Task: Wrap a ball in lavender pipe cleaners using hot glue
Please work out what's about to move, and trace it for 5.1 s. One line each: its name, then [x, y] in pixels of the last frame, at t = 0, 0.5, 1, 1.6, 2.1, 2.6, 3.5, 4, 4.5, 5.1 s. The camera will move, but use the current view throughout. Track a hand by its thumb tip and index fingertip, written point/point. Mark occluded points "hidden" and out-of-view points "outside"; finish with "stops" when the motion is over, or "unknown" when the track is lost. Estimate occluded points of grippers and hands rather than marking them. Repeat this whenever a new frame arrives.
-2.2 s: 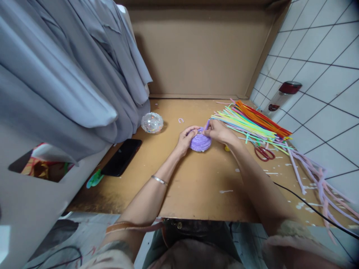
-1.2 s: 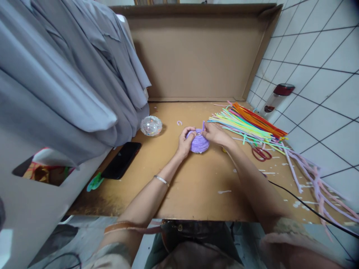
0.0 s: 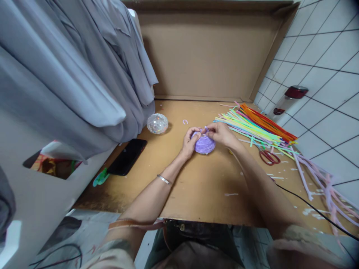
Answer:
ball wrapped in lavender pipe cleaners: [205, 143] [205, 143] [206, 143] [206, 142] [207, 141] [205, 139] [206, 138] [197, 133] [195, 133] [201, 136]
yellow hot glue gun: [234, 150] [234, 150] [234, 150] [234, 150] [234, 150] [234, 150] [234, 150] [226, 136] [229, 119] [235, 100]
left hand: [201, 133]/[199, 132] [200, 133]/[200, 133] [200, 135]/[201, 132] [202, 136]/[204, 136] [214, 149]/[205, 133] [211, 146]/[203, 132] [212, 147]/[202, 131] [202, 138]/[190, 127] [201, 137]/[189, 126] [207, 142]/[195, 129]
right hand: [209, 134]/[201, 134] [209, 134]/[201, 134] [209, 134]/[202, 134] [210, 134]/[203, 133] [210, 133]/[204, 132] [210, 136]/[207, 133] [211, 127]/[209, 125] [223, 141]/[229, 137] [233, 128]/[238, 123] [223, 118]/[228, 112]

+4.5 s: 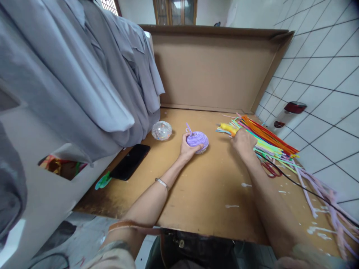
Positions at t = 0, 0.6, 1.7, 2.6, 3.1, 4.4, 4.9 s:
ball wrapped in lavender pipe cleaners: [197, 141] [203, 145] [204, 148] stops
yellow hot glue gun: [230, 130] [234, 115] [223, 127] [220, 129] stops
left hand: [203, 145]/[191, 135] [209, 151]/[198, 138] [207, 157]/[200, 139] [207, 159]/[203, 140] [205, 159]/[204, 140] stops
right hand: [234, 138]/[239, 133] [225, 129]/[230, 123] [225, 135]/[228, 129] stops

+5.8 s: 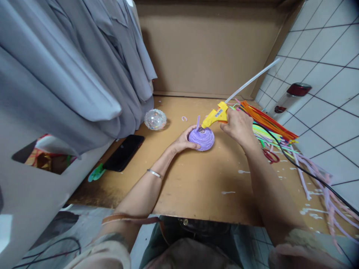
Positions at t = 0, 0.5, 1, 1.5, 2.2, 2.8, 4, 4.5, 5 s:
yellow hot glue gun: [217, 115] [217, 115] [218, 115] [218, 116] [225, 133] [228, 146] stops
left hand: [200, 149]/[202, 127] [200, 149]/[201, 127] [200, 148]/[201, 127] [200, 148]/[201, 127] [201, 147]/[201, 128] [204, 149]/[203, 128] [203, 149]/[204, 129] [203, 149]/[204, 128] [202, 139]/[203, 129]
right hand: [222, 123]/[225, 118] [221, 123]/[224, 119] [222, 122]/[225, 118] [220, 126]/[224, 120] [220, 135]/[227, 133] [204, 126]/[204, 128] [210, 129]/[208, 128] [210, 130]/[209, 130] [209, 131]/[208, 132]

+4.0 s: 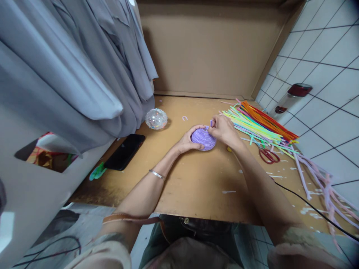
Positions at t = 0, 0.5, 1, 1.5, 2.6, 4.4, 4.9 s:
left hand: [204, 149]/[205, 128] [204, 149]/[205, 128] [203, 139]/[204, 129] [200, 130]/[201, 129] [199, 131]/[201, 129] [201, 133]/[201, 130] [202, 134]/[202, 130]
right hand: [211, 128]/[209, 128] [211, 130]/[210, 130] [210, 131]/[210, 132] [208, 132]/[206, 132] [207, 132]/[206, 132] [215, 106]/[217, 117] [210, 123]/[207, 123]

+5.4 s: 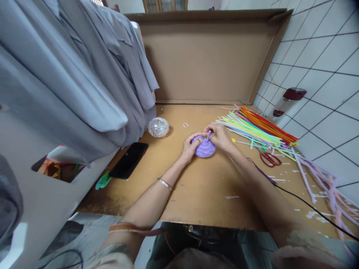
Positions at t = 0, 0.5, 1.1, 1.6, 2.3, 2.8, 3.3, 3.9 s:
left hand: [202, 140]/[204, 136] [203, 140]/[202, 135] [202, 139]/[202, 135] [203, 139]/[202, 135] [203, 139]/[199, 135] [202, 140]/[202, 139] [218, 155]/[206, 135] [205, 144]/[201, 134]
right hand: [204, 134]/[203, 136] [215, 129]/[213, 131] [205, 136]/[206, 135] [203, 136]/[203, 136] [204, 138]/[204, 137] [204, 137]/[204, 137] [207, 134]/[208, 136] [202, 147]/[200, 141]

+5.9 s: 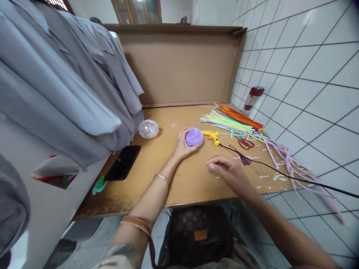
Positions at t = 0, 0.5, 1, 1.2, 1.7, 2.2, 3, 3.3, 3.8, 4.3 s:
yellow hot glue gun: [213, 136] [213, 136] [213, 136] [209, 133] [213, 130] [209, 123] [207, 123] stops

